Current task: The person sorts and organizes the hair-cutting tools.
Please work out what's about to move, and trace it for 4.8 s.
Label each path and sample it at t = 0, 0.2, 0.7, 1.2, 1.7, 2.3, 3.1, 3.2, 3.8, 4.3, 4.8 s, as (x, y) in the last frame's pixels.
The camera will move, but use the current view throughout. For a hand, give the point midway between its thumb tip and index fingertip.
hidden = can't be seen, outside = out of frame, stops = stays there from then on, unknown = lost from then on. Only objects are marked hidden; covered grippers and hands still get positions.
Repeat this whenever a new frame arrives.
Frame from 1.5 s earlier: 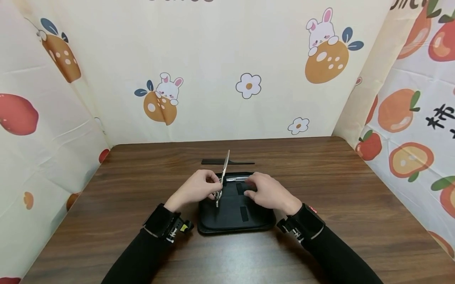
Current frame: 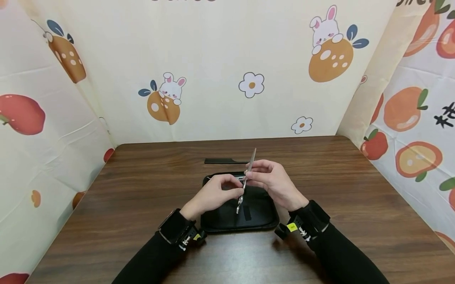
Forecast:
silver hair-cutting scissors: (246, 181) (249, 180) (255, 176) (260, 174) (262, 173) (257, 175) (262, 182) (262, 182) (262, 185) (260, 185) (257, 186)
left hand: (242, 190) (237, 187) (226, 195) (225, 199) stops
right hand: (249, 171) (252, 168) (257, 166) (260, 165) (259, 165) (258, 177) (263, 183) (264, 183) (264, 185) (260, 186) (257, 186)

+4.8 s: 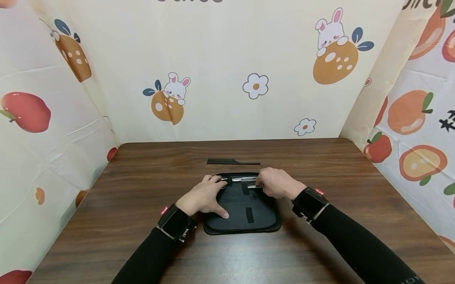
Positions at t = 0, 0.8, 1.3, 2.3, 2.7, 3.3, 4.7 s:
silver hair-cutting scissors: (260, 187) (255, 187) (254, 188) (254, 186) (254, 186) (251, 188) (250, 188)

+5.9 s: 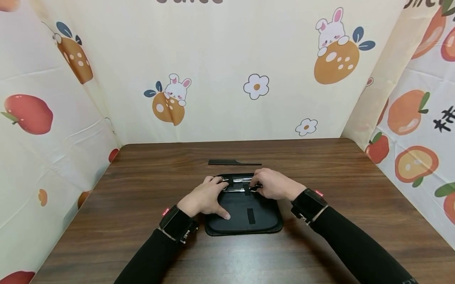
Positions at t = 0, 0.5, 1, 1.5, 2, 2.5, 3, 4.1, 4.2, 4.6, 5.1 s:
black tail comb: (233, 163) (233, 163) (233, 163) (233, 163) (233, 163) (233, 162) (239, 164) (244, 163) (243, 161) (240, 166) (238, 182)
right hand: (255, 190) (255, 190) (250, 190) (249, 190) (246, 168) (247, 165) (256, 168) (254, 168) (254, 167) (252, 172) (247, 187)

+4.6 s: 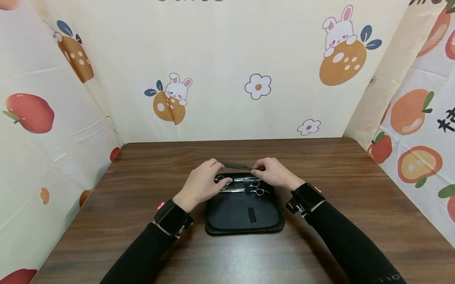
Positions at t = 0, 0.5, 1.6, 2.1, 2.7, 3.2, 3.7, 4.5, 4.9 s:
black tail comb: (240, 167) (238, 184) (227, 191) (221, 201) (217, 210) (217, 213) (220, 213) (224, 213) (226, 213)
left hand: (227, 177) (229, 178) (216, 194) (210, 203) (206, 209) (210, 213) stops
right hand: (253, 173) (247, 189) (251, 193) stops

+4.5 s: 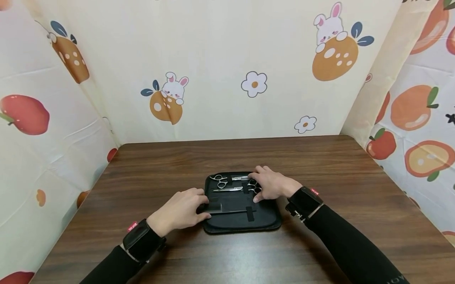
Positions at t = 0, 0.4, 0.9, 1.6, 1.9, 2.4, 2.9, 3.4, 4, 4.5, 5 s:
black tail comb: (223, 210) (225, 210) (229, 210) (231, 210) (234, 209) (235, 209) (236, 209) stops
left hand: (208, 213) (210, 214) (216, 213) (211, 215) (217, 214) (213, 215) (213, 216) (217, 215) (212, 215) (211, 192) unknown
right hand: (251, 189) (251, 190) (250, 189) (251, 189) (251, 189) (251, 189) (251, 189) (251, 189) (251, 189) (252, 184) (260, 173)

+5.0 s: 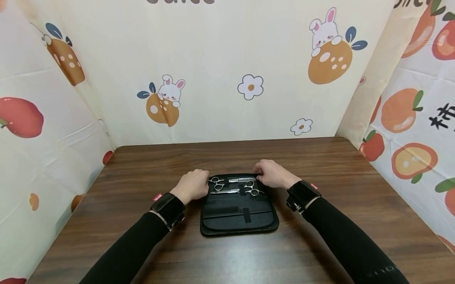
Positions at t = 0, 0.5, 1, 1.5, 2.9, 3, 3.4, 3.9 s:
black zippered tool case: (239, 204) (239, 203) (239, 203) (238, 202) (233, 182) stops
right hand: (256, 176) (258, 175) (258, 174) (259, 174) (256, 166) (255, 169) (254, 180) (250, 184)

